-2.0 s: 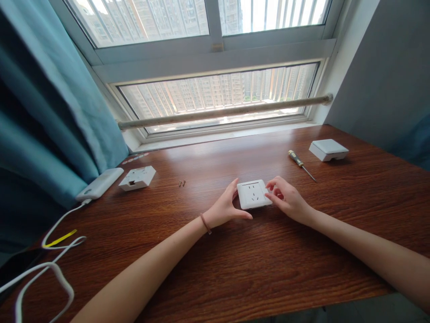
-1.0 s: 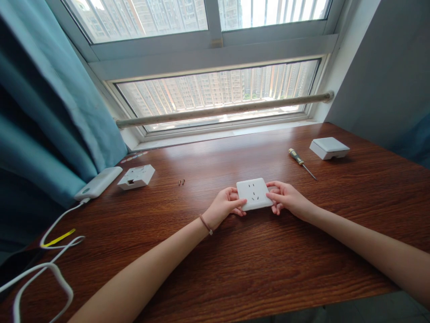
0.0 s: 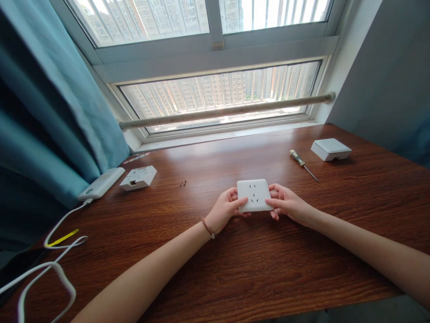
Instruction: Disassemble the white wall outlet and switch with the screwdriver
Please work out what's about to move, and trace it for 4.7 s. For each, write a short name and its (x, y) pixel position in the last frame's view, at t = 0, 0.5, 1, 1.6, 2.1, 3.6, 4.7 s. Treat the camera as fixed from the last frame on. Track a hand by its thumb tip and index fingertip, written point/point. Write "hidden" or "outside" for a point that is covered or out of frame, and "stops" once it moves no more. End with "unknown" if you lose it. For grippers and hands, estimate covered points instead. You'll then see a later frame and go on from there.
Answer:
white outlet faceplate: (254, 195) (238, 178) (164, 167) (166, 172) stops
white switch box: (331, 150) (331, 150) (331, 150) (331, 150) (331, 150) (330, 148) (263, 172)
left hand: (250, 199)/(248, 194) (231, 186)/(231, 181) (160, 174)/(156, 172) (160, 178)/(155, 176) (147, 173)/(146, 175) (249, 205)/(247, 205) (269, 201)/(243, 170)
right hand: (266, 200)/(266, 194) (266, 198)/(265, 189) (266, 197)/(265, 189) (266, 196)/(265, 188) (266, 196)/(265, 188) (324, 153)/(356, 140) (267, 189)/(284, 159)

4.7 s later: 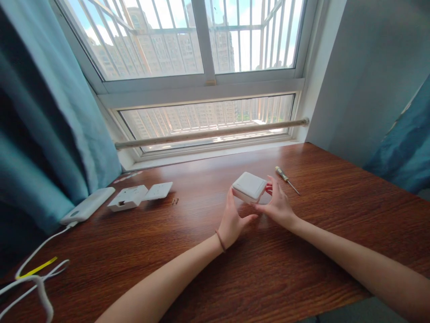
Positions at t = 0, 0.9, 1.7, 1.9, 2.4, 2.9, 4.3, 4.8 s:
white switch box: (249, 188) (245, 199) (245, 205) stops
yellow and gray screwdriver: (286, 179) (286, 179) (286, 179) (281, 175) (284, 171) (275, 177) (275, 184) (275, 184)
left hand: (256, 215)/(232, 186) (245, 217)/(235, 194) (238, 227)/(234, 193) (239, 221)/(232, 185) (248, 222)/(237, 186) (248, 219)/(240, 190) stops
right hand: (254, 204)/(268, 176) (265, 209)/(255, 199) (282, 180)/(278, 174) (284, 181)/(279, 179) (284, 172)/(284, 169) (279, 175)/(283, 173) (277, 182)/(280, 182) (277, 182)/(280, 181)

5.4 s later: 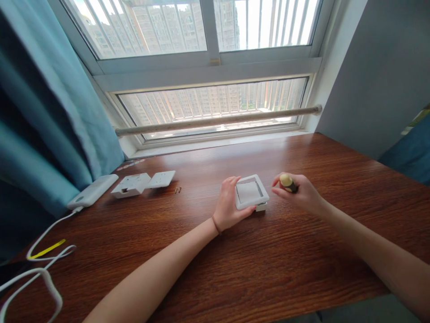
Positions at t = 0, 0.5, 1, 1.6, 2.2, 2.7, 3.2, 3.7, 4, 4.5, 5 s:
yellow and gray screwdriver: (290, 184) (280, 210) (293, 179) (293, 181) (294, 183) (294, 181) (295, 174) (287, 177) stops
white square switch frame: (252, 191) (255, 192) (278, 174) (277, 179) stops
left hand: (254, 207)/(243, 179) (260, 216)/(244, 179) (254, 204)/(246, 182) (254, 205)/(247, 185) (254, 206)/(247, 188) (255, 209)/(249, 190) stops
right hand: (274, 191)/(275, 189) (272, 212)/(262, 206) (285, 186)/(288, 186) (287, 188)/(288, 188) (289, 188)/(290, 189) (287, 186)/(291, 188) (295, 160)/(294, 172) (283, 170)/(288, 178) (284, 176)/(284, 174) (293, 171)/(293, 167) (294, 176)/(295, 173)

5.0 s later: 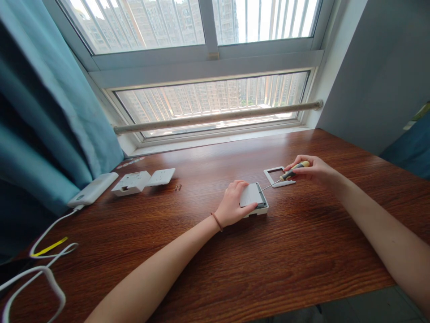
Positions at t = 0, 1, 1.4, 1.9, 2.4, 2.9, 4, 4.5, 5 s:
yellow and gray screwdriver: (286, 175) (283, 185) (271, 202) (276, 180) (284, 177) (293, 171) (303, 162) (302, 170) (277, 173)
white switch rocker: (255, 193) (255, 193) (245, 199) (244, 201) (242, 199) (242, 200) (294, 169) (291, 174) hidden
right hand: (294, 172)/(296, 169) (284, 189)/(283, 187) (273, 202)/(274, 208) (276, 183)/(276, 187) (282, 184)/(282, 183) (290, 178)/(290, 178) (296, 169)/(298, 169) (294, 177)/(298, 176) (283, 176)/(277, 172)

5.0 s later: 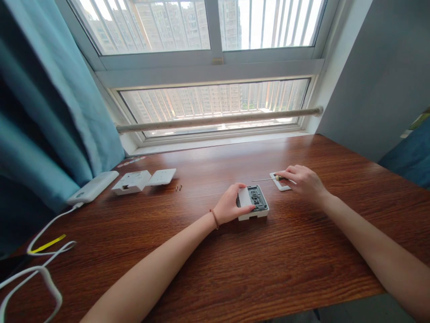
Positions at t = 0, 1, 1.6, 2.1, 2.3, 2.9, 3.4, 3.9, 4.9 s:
yellow and gray screwdriver: (277, 177) (276, 185) (274, 188) (279, 182) (283, 191) (279, 192) (293, 168) (289, 173) (292, 188)
white switch rocker: (245, 197) (245, 197) (245, 197) (242, 194) (248, 199) (258, 193) (284, 178) (282, 182) (283, 181)
left hand: (254, 207)/(248, 188) (254, 208)/(248, 188) (254, 208)/(248, 188) (254, 205)/(245, 185) (261, 211)/(248, 187) (263, 217)/(252, 183) (255, 221)/(254, 187) stops
right hand: (283, 180)/(277, 175) (277, 189)/(271, 182) (276, 192)/(270, 186) (278, 187)/(275, 181) (271, 193)/(275, 197) (265, 196)/(266, 198) (290, 177)/(293, 176) (289, 181)/(291, 179) (297, 194)/(295, 192)

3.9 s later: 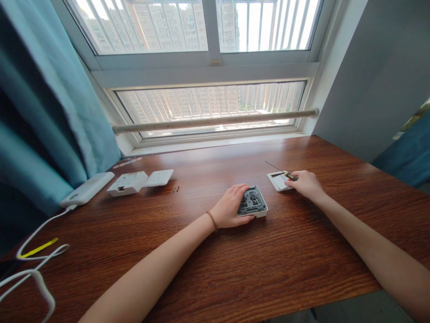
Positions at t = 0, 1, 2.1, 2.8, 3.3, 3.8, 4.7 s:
white switch box: (251, 202) (252, 201) (252, 202) (249, 202) (242, 212) stops
yellow and gray screwdriver: (286, 174) (289, 188) (294, 193) (292, 191) (264, 198) (258, 244) (204, 189)
left hand: (254, 219)/(253, 188) (254, 219)/(253, 188) (254, 219)/(253, 188) (247, 218)/(241, 188) (238, 223)/(233, 194) (249, 252)/(261, 232) (216, 193)/(208, 189)
right hand: (286, 182)/(288, 180) (294, 194)/(292, 192) (301, 197)/(297, 194) (298, 197)/(296, 194) (268, 195)/(260, 188) (258, 232)/(250, 224) (253, 206)/(248, 206)

